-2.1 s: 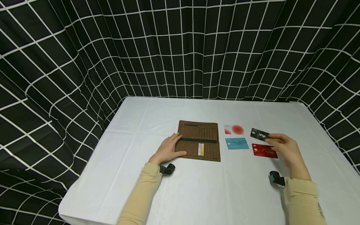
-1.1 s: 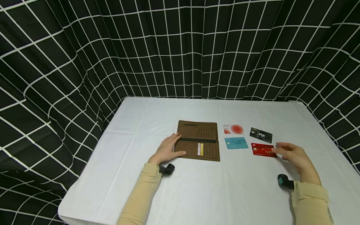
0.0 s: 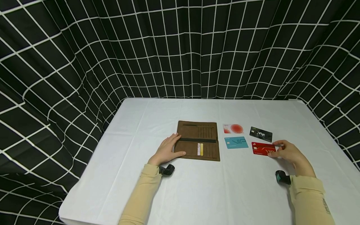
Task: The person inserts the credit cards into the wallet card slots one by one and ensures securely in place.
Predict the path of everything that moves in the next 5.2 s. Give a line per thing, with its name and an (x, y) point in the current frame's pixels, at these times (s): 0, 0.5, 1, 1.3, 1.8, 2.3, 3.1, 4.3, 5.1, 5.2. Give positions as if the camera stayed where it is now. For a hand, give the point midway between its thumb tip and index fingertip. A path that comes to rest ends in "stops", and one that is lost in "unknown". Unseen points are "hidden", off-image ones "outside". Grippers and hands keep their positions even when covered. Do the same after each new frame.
red VIP card: (264, 149) (267, 148) (262, 147) (259, 145) (240, 145) (227, 145) (215, 145) (214, 149) stops

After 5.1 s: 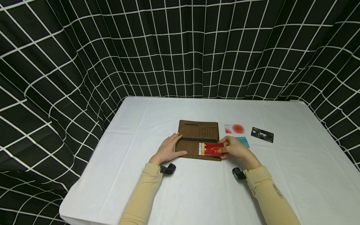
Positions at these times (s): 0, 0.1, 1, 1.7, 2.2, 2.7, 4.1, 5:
red VIP card: (214, 149) (214, 149) (213, 149) (210, 149) (209, 149) (208, 149) stops
right hand: (222, 146) (222, 147) (226, 149) (219, 148) (216, 148) (214, 148) (209, 147) (213, 146)

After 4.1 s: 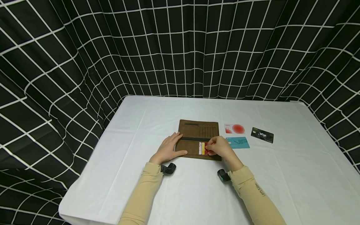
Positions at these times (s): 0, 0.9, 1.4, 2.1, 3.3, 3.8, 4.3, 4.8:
right hand: (210, 147) (213, 146) (222, 145) (243, 144) (248, 140) (246, 141) (246, 143) (246, 144)

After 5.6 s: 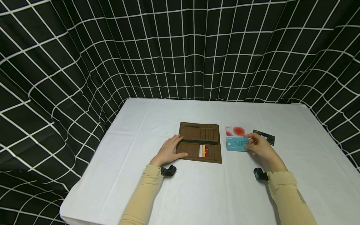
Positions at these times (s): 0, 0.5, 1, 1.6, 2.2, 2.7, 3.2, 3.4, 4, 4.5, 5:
light blue VIP card: (238, 144) (238, 142) (230, 144) (222, 148) (219, 149) (220, 152) stops
right hand: (249, 142) (248, 139) (240, 143) (231, 147) (229, 147) (229, 150) (228, 150) (228, 149) (228, 150) (228, 152) (228, 154)

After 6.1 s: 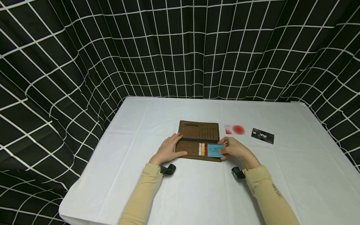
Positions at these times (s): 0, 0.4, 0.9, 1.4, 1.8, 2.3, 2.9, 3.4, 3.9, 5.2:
right hand: (222, 148) (218, 148) (218, 147) (220, 149) (222, 149) (219, 149) (217, 148) stops

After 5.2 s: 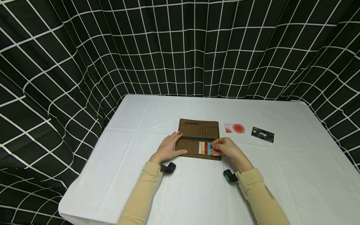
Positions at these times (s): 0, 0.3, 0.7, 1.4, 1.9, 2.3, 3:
right hand: (215, 146) (215, 146) (215, 146) (217, 147) (226, 149) (239, 148) (265, 140)

